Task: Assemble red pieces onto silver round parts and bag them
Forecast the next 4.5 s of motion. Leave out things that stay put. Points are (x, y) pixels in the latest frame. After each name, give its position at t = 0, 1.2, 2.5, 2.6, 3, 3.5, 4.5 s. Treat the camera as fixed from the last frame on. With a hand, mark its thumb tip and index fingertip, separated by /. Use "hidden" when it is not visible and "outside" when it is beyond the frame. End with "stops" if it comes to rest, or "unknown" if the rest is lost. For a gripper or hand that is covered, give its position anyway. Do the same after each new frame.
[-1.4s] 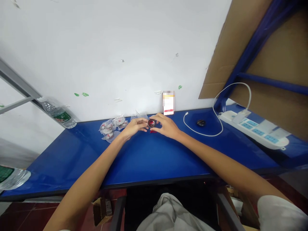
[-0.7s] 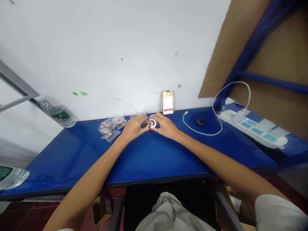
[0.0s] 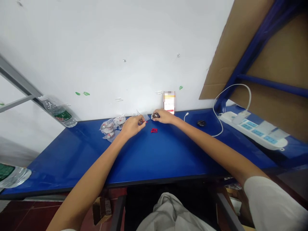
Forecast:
small clear plastic bag: hidden (121, 120) (124, 122) (123, 121) (142, 122) (153, 122) (159, 120)
left hand: (145, 123)/(144, 123) (146, 122)/(146, 123) (125, 118)/(125, 119) (124, 115)/(123, 117) (144, 116)/(142, 116) (149, 118)/(152, 117) (149, 118)/(155, 122)
right hand: (154, 120)/(153, 115) (154, 134)/(153, 128) (155, 130)/(152, 127) (155, 129)/(152, 125) (150, 126)/(150, 122) (154, 121)/(157, 122) (161, 116)/(162, 118)

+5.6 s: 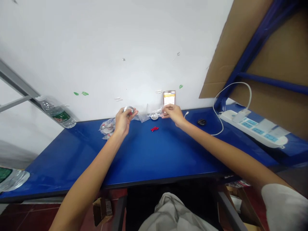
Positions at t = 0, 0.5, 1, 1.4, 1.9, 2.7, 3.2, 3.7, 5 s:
silver round metal disc: (129, 110) (124, 110) (141, 117) (150, 121) (150, 121) (153, 121) (158, 115) (159, 114) (154, 117)
small clear plastic bag: (154, 112) (136, 118) stops
small red piece: hidden hidden hidden hidden (152, 120) (153, 121) (150, 123) (152, 129) hidden
left hand: (132, 110)/(130, 110) (127, 110)/(125, 109) (141, 116)/(140, 116) (153, 122)/(152, 121) (152, 120)/(149, 120) (152, 123)/(151, 124) (148, 126)/(148, 126) (151, 127)/(151, 127) (153, 126)/(151, 127)
right hand: (162, 108)/(163, 109) (141, 112)/(142, 109) (146, 119)/(146, 114) (151, 126)/(148, 119) (151, 126)/(149, 117) (154, 128)/(149, 118) (156, 124)/(153, 114) (157, 121)/(156, 112) (157, 118)/(154, 118)

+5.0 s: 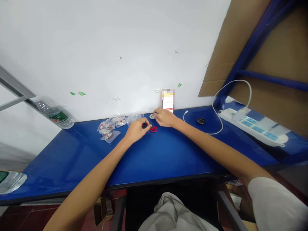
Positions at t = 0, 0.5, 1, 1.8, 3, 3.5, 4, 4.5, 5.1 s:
silver round metal disc: (144, 125) (147, 122) (150, 121) (147, 120) (153, 115) stops
small clear plastic bag: hidden hidden hidden hidden hidden hidden hidden (113, 123) (135, 109)
small red piece: hidden (147, 123) (152, 124) (154, 124) hidden hidden hidden hidden hidden
left hand: (151, 126)/(150, 127) (148, 125)/(150, 118) (152, 125)/(155, 117) (146, 117)/(147, 117) (143, 117)/(143, 116) (125, 115)/(124, 120) (123, 110)/(124, 114) (119, 119)/(119, 118) (125, 106)/(128, 108)
right hand: (157, 118)/(153, 118) (152, 125)/(149, 121) (153, 124)/(152, 125) (157, 124)/(155, 123) (157, 113)/(158, 115) (154, 121)/(153, 121) (158, 119)/(157, 119) (158, 119)/(158, 119) (149, 118)/(148, 115)

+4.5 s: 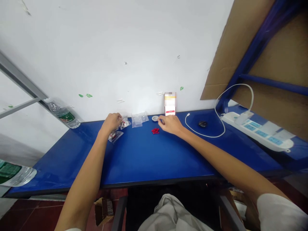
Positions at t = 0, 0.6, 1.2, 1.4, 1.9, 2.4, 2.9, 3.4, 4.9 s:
silver round metal disc: hidden hidden hidden (153, 123) (146, 123) (134, 115) (139, 118) (152, 123) (155, 118)
small clear plastic bag: (117, 124) (138, 110) (159, 117) (160, 118) (162, 109) (141, 115) (139, 115) stops
small red piece: hidden hidden hidden hidden hidden hidden hidden (153, 124) (143, 118)
left hand: (122, 120)/(122, 119) (129, 108)/(132, 110) (148, 118)/(153, 121) (150, 120)/(155, 122) (147, 120)/(148, 120) (134, 113)/(134, 113) (138, 117)/(140, 114) (154, 123)/(152, 122) (144, 118)/(143, 119)
right hand: (160, 121)/(159, 121) (151, 119)/(150, 117) (159, 114)/(159, 120) (159, 114)/(157, 118) (167, 107)/(167, 108) (150, 113)/(150, 110) (149, 112)/(145, 110) (152, 129)/(149, 120) (154, 121)/(152, 116)

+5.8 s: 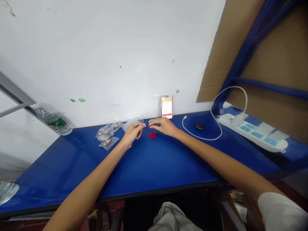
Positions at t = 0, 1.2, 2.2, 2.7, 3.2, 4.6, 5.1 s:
silver round metal disc: hidden (147, 127) (152, 121) stops
small clear plastic bag: hidden hidden hidden (109, 143) hidden (148, 127) (155, 127)
small red piece: hidden (146, 128) (139, 118) (152, 133) (155, 140) hidden hidden
left hand: (147, 125)/(145, 129) (145, 128)/(148, 125) (138, 117)/(140, 121) (153, 133)/(154, 132) (142, 124)/(143, 124) (144, 122)/(144, 125) (146, 125)/(150, 127)
right hand: (150, 127)/(148, 127) (147, 132)/(143, 124) (150, 125)/(149, 120) (152, 122)/(151, 120) (155, 130)/(151, 126) (152, 129)/(149, 129) (159, 127)/(161, 128)

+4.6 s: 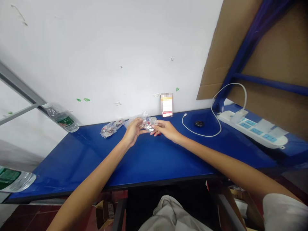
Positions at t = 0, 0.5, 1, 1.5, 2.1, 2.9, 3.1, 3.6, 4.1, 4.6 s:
silver round metal disc: hidden hidden hidden (153, 127) (132, 120) (132, 121) (144, 126) (152, 128) (161, 119) (155, 125)
small clear plastic bag: (148, 124) (154, 123) (155, 122) (155, 122) (156, 121) (135, 119) stops
small red piece: hidden hidden hidden hidden hidden hidden (142, 128) (153, 129) (161, 120) (151, 128)
left hand: (143, 119)/(144, 122) (146, 122)/(150, 124) (150, 124)/(155, 126) (154, 128)/(157, 126) (137, 119)/(136, 120) (134, 119)/(133, 121) (144, 124)/(147, 124) (150, 124)/(151, 127) (148, 128)/(147, 130) (151, 126)/(151, 125)
right hand: (151, 126)/(149, 125) (158, 124)/(161, 125) (159, 119)/(161, 121) (163, 115)/(160, 113) (165, 117)/(165, 115) (150, 111)/(147, 108) (151, 127)/(145, 122) (152, 134)/(148, 124) (156, 124)/(156, 117) (152, 133)/(149, 121)

